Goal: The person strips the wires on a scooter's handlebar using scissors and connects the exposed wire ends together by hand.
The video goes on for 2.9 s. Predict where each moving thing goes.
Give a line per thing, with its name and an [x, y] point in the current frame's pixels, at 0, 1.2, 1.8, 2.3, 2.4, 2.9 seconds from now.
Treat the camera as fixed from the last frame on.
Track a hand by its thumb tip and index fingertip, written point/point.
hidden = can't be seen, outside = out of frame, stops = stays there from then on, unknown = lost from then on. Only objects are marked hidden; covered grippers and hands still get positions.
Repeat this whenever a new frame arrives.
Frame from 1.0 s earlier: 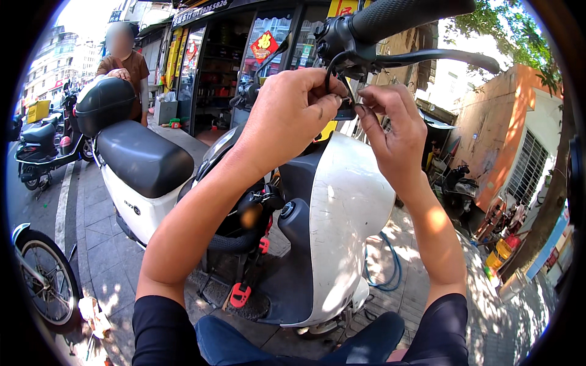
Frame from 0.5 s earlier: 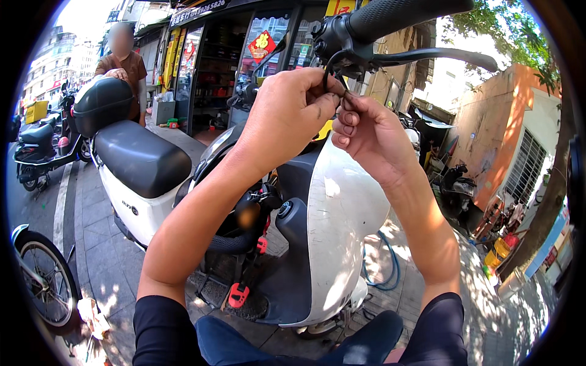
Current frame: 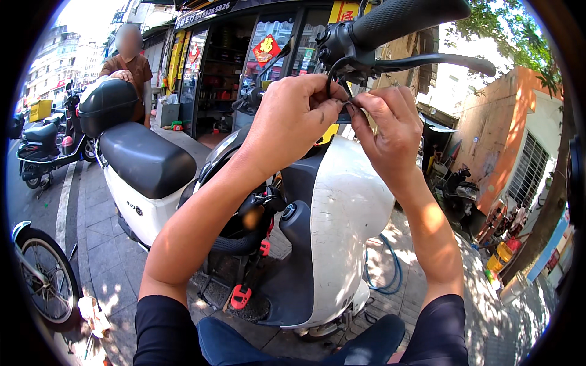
thin black electrical wires: [350, 97] [349, 98] [346, 98] [336, 97] stops
left hand: [333, 105]/[334, 102] [332, 104]/[332, 101] [330, 107]/[331, 104] [326, 106]/[324, 102] [329, 105]/[327, 103] [324, 100]/[323, 97]
right hand: [357, 111]/[360, 99] [358, 101]/[352, 106] [345, 112]/[351, 104] [347, 101]/[340, 92] [349, 99]/[340, 92] [343, 92]/[331, 93]

